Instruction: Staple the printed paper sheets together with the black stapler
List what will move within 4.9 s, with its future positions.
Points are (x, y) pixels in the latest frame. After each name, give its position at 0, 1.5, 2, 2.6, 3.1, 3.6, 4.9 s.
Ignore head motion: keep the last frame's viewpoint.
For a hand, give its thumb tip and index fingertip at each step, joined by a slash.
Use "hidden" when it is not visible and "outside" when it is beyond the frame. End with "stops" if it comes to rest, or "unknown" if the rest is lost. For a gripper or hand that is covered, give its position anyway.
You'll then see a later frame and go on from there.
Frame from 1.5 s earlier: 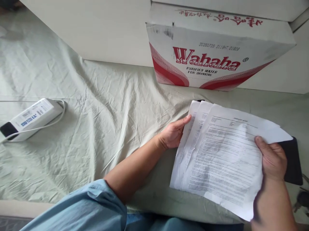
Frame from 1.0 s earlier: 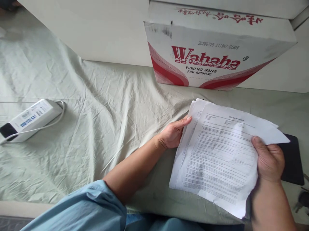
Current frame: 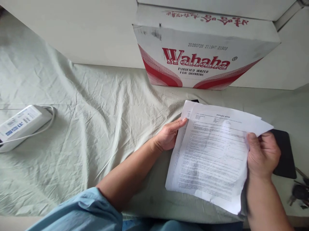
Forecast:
stack of printed paper sheets: (212, 155) (209, 155) (206, 154) (213, 172) (222, 183) (217, 178) (219, 175)
black stapler: (195, 101) (195, 101) (195, 101) (195, 101) (195, 101) (195, 101) (200, 115)
left hand: (187, 118)/(197, 122) (189, 119)/(199, 120) (187, 118)/(194, 121) (197, 122)/(191, 133) (196, 135)/(191, 142) (185, 129)/(189, 126) (194, 127)/(200, 123)

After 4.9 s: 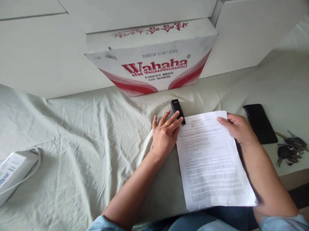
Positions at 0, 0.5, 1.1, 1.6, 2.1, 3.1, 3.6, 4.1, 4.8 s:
stack of printed paper sheets: (211, 160) (209, 161) (201, 149) (201, 148) (200, 150) (200, 150) (200, 151) (198, 149) (197, 158)
black stapler: (178, 112) (175, 103) stops
left hand: (178, 124)/(183, 118) (164, 119)/(173, 121) (174, 122)/(173, 124) (169, 120)/(170, 131) (170, 121)/(175, 130) (171, 122)/(171, 134) (175, 122)/(174, 133) (172, 122)/(172, 132) (172, 122)/(169, 138)
right hand: (216, 118)/(216, 121) (221, 121)/(220, 123) (221, 113)/(224, 114) (224, 115)/(225, 115) (222, 116)/(223, 116) (222, 114)/(225, 116) (220, 114)/(224, 117) (221, 113)/(221, 108) (216, 119)/(214, 122)

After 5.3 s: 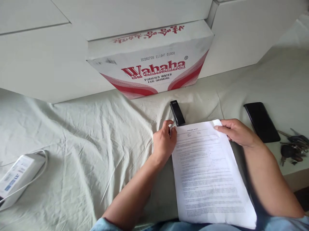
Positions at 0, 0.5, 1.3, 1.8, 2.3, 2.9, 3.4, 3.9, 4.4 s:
stack of printed paper sheets: (209, 172) (210, 161) (219, 179) (205, 152) (202, 149) stops
left hand: (172, 128)/(173, 125) (168, 126)/(173, 120) (168, 123)/(174, 116) (180, 126)/(171, 134) (166, 119)/(169, 129) (170, 121)/(176, 126) (170, 121)/(174, 131) (169, 122)/(167, 135) (171, 122)/(169, 135)
right hand: (211, 128)/(224, 135) (216, 119)/(218, 124) (218, 131)/(218, 132) (221, 115)/(220, 114) (223, 113)/(223, 112) (221, 114)/(221, 113) (222, 115)/(222, 114) (223, 113)/(224, 116) (219, 115)/(220, 118)

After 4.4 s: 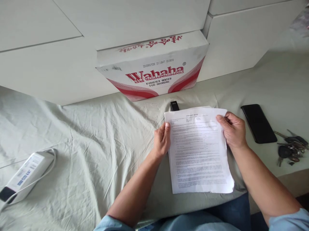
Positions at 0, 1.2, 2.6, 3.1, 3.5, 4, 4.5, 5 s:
stack of printed paper sheets: (198, 150) (194, 147) (222, 146) (222, 143) (224, 169) (220, 162) (224, 154) (221, 155)
left hand: (170, 122)/(168, 135) (167, 120)/(169, 131) (168, 146)/(168, 132) unknown
right hand: (215, 116)/(217, 120) (215, 116)/(215, 110) (244, 161)/(244, 151) (244, 164)/(239, 150) (245, 178)/(239, 168) (239, 188)/(231, 171) (236, 185)/(230, 167) (229, 186)/(223, 167)

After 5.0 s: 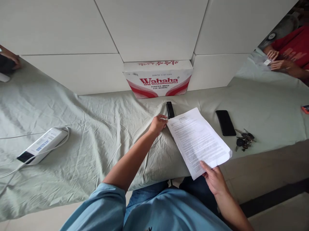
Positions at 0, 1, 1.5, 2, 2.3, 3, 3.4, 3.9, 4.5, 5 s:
stack of printed paper sheets: (198, 141) (197, 142) (199, 142) (198, 141) (203, 146) (185, 144) (180, 146) (187, 147) (186, 147) (185, 146)
left hand: (169, 121)/(167, 118) (170, 120)/(167, 122) (163, 120)/(168, 112) (164, 124)/(173, 113) (166, 123)/(168, 112) (172, 131)/(171, 131) (166, 128)/(168, 128) (164, 126)/(171, 129) (165, 125)/(173, 130) (167, 128)/(174, 132)
right hand: (201, 160)/(200, 152) (197, 161)/(198, 152) (198, 160)/(200, 152) (196, 159)/(200, 150) (202, 166)/(204, 156) (218, 154)/(217, 149) (198, 137)/(202, 133) (208, 135)/(211, 137) (204, 134)/(204, 136) (201, 132)/(202, 134)

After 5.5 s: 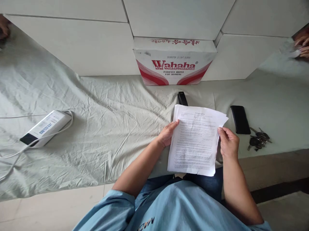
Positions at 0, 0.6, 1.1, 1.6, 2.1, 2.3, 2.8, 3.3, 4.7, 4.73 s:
stack of printed paper sheets: (195, 140) (195, 140) (203, 138) (199, 142) (197, 141) stops
right hand: (218, 128)/(218, 129) (217, 129)/(218, 132) (236, 130)/(235, 132) (225, 129)/(224, 130) (223, 129)/(222, 130) (221, 129)/(221, 130) (217, 129)/(218, 131) (220, 129)/(221, 132) (222, 125)/(223, 128) (222, 125)/(222, 128)

